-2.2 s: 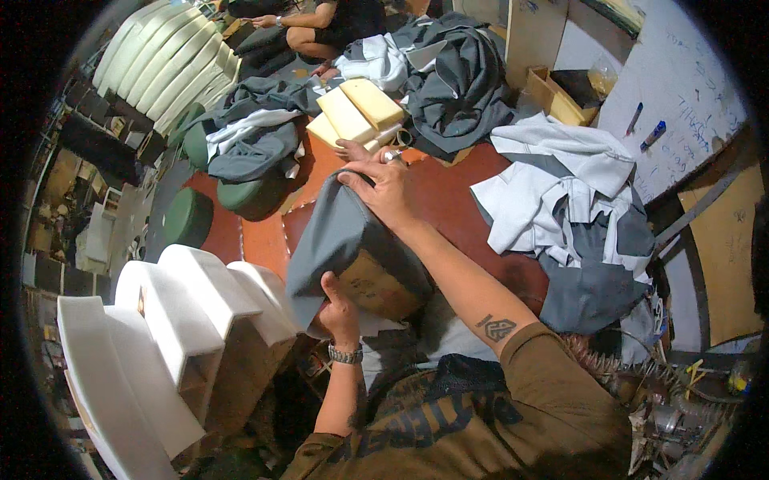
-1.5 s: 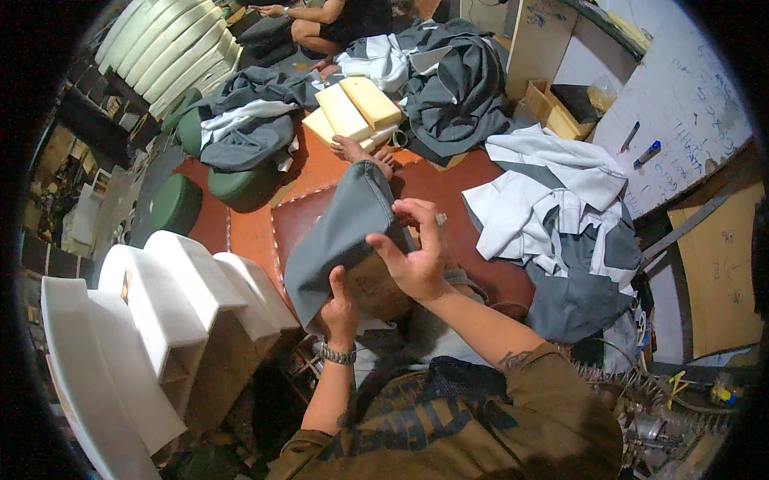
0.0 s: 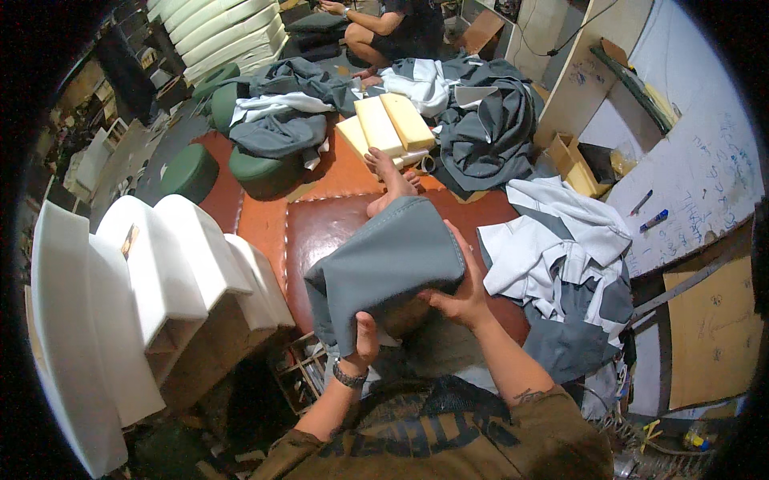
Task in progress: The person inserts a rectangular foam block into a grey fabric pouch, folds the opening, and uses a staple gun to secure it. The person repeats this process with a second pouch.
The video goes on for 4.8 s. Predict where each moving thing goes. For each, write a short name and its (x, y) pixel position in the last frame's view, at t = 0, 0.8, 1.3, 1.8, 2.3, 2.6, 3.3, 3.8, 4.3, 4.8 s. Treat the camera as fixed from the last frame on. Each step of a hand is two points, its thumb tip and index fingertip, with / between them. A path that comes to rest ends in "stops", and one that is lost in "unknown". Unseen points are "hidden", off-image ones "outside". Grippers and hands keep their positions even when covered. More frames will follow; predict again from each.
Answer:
grey fabric-covered block with wooden base: (387, 264) (392, 295) (401, 313) (381, 299) (406, 320) (393, 289) (397, 317) (390, 312) (387, 306) (386, 307)
left hand: (350, 316)/(359, 287) (377, 353)/(374, 328) (396, 411)/(390, 385) (425, 249)/(404, 234) (459, 281)/(437, 256) (474, 379)/(460, 364) (349, 349)/(355, 318) (383, 359)/(365, 338) (391, 351)/(370, 329) (389, 359)/(370, 335)
right hand: (416, 300)/(447, 222) (423, 334)/(464, 251) (437, 357)/(464, 282) (406, 332)/(446, 248) (432, 364)/(486, 298) (442, 384)/(468, 324) (434, 376)/(472, 300) (432, 357)/(466, 276) (425, 343)/(453, 257) (426, 353)/(456, 258)

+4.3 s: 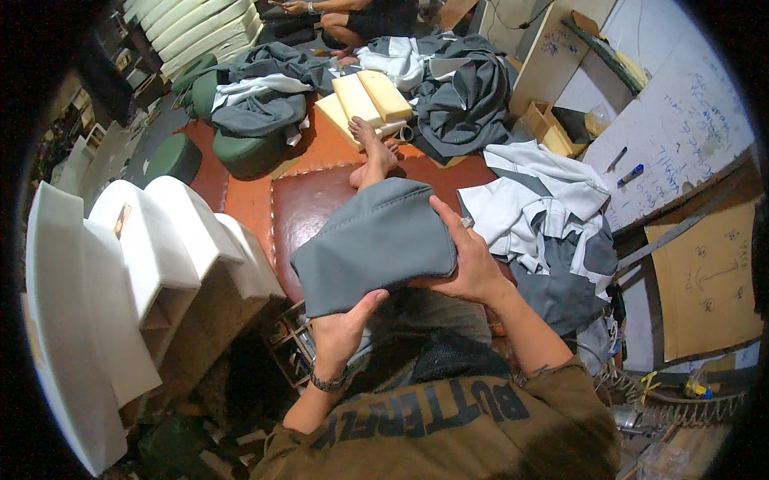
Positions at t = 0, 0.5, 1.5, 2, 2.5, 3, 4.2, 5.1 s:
grey fabric-covered block with wooden base: (375, 247) (374, 249) (375, 246) (374, 238) (375, 248) (366, 244) (370, 220) (360, 195)
left hand: (382, 291)/(360, 273) (381, 299)/(361, 279) (373, 293)/(354, 278) (345, 275)/(342, 259) (365, 294)/(348, 276) (369, 292)/(348, 270) (354, 259)/(328, 234) (342, 200)/(337, 206)
right hand: (414, 283)/(434, 197) (416, 293)/(437, 198) (418, 185)/(416, 190) (416, 171)/(416, 176) (412, 174)/(413, 181) (400, 172)/(404, 173) (401, 146)/(403, 150) (385, 228)/(355, 196)

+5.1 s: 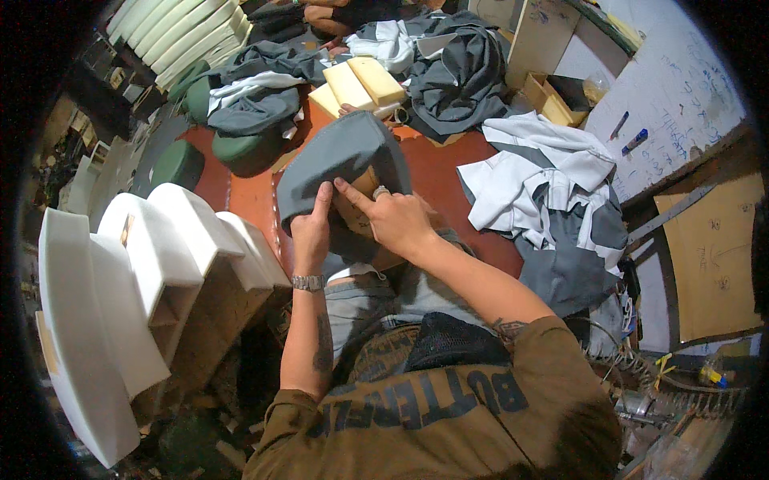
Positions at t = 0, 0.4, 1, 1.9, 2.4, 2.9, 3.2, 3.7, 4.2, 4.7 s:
grey fabric-covered block with wooden base: (345, 180) (329, 177) (303, 211) (332, 190) (354, 203) (350, 203) (347, 196) (344, 195) (357, 209) (347, 211)
yellow pneumatic staple gun: hidden hidden hidden hidden hidden (417, 241) (395, 240) (450, 208) hidden hidden
left hand: (326, 187)/(325, 193) (302, 182)/(298, 180) (222, 228)/(233, 221) (307, 186)/(309, 194) (361, 204)/(351, 208) (347, 207)/(347, 208) (348, 207)/(348, 215) (331, 202)/(326, 201) (308, 235)/(302, 212) (326, 230)/(304, 213)
right hand: (373, 210)/(337, 182) (357, 203)/(325, 173) (399, 240)/(399, 210) (478, 317)/(479, 315) (488, 312)/(492, 311) (437, 260)/(416, 209) (414, 255)/(390, 209) (448, 231)/(450, 200) (451, 202)/(449, 175) (378, 125)/(367, 131)

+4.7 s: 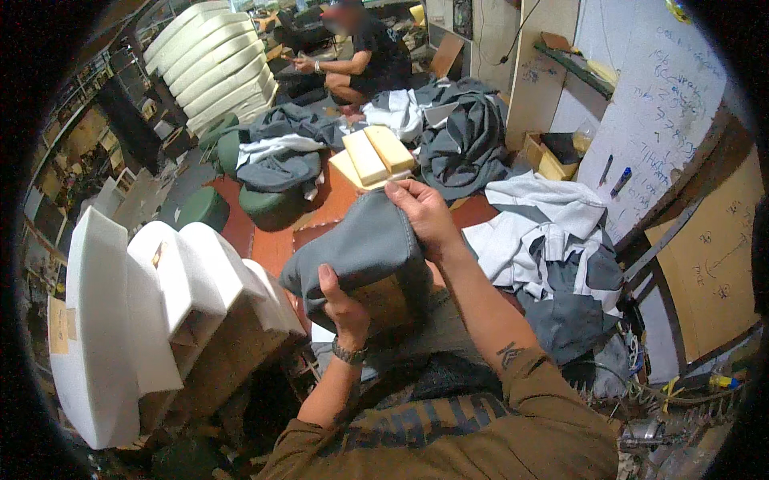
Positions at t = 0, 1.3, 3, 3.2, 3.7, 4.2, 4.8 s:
grey fabric-covered block with wooden base: (361, 262) (350, 252) (325, 273) (331, 265) (354, 270) (356, 284) (350, 280)
left hand: (342, 278)/(323, 263) (351, 200)/(338, 204) (335, 223)/(323, 233) (322, 217)/(317, 220) (339, 259)/(343, 236) (340, 254)/(334, 250) (334, 229)/(330, 245)
right hand: (386, 190)/(378, 195) (376, 245)/(381, 235) (336, 264)/(332, 242) (333, 260)/(328, 242) (338, 254)/(342, 217) (336, 253)/(341, 226) (491, 367)/(495, 367)

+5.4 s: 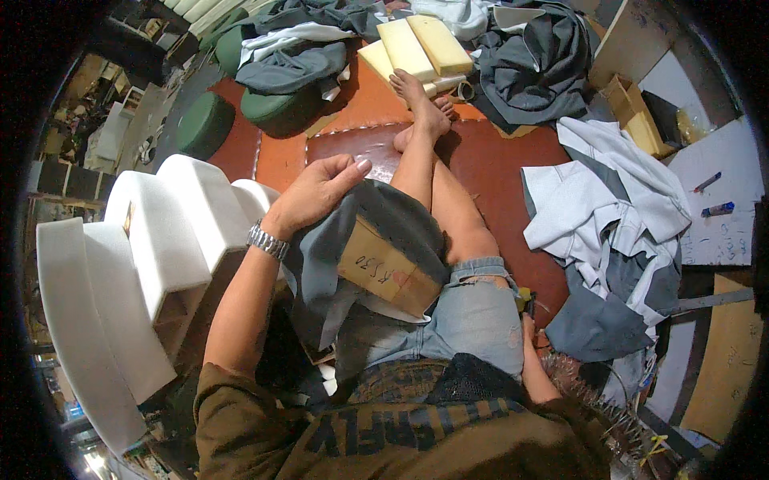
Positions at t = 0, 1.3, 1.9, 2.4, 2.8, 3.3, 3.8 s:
grey fabric-covered block with wooden base: (367, 252) (352, 256) (348, 260) (349, 254) (357, 234) (358, 227) (341, 254)
yellow pneumatic staple gun: (525, 300) (375, 236) (305, 256) (265, 308) (305, 274) (291, 264) (531, 298)
left hand: (366, 163)/(346, 189) (373, 163)/(363, 189) (366, 164)/(357, 191) (355, 166)/(350, 169) (348, 254)/(334, 185) (330, 260)/(337, 188) (321, 269)/(299, 230)
right hand: (512, 320)/(520, 319) (416, 281)/(411, 259) (420, 291)/(416, 268) (423, 323)/(413, 273) (418, 319)/(403, 266) (412, 311)/(405, 272) (537, 294)/(545, 278)

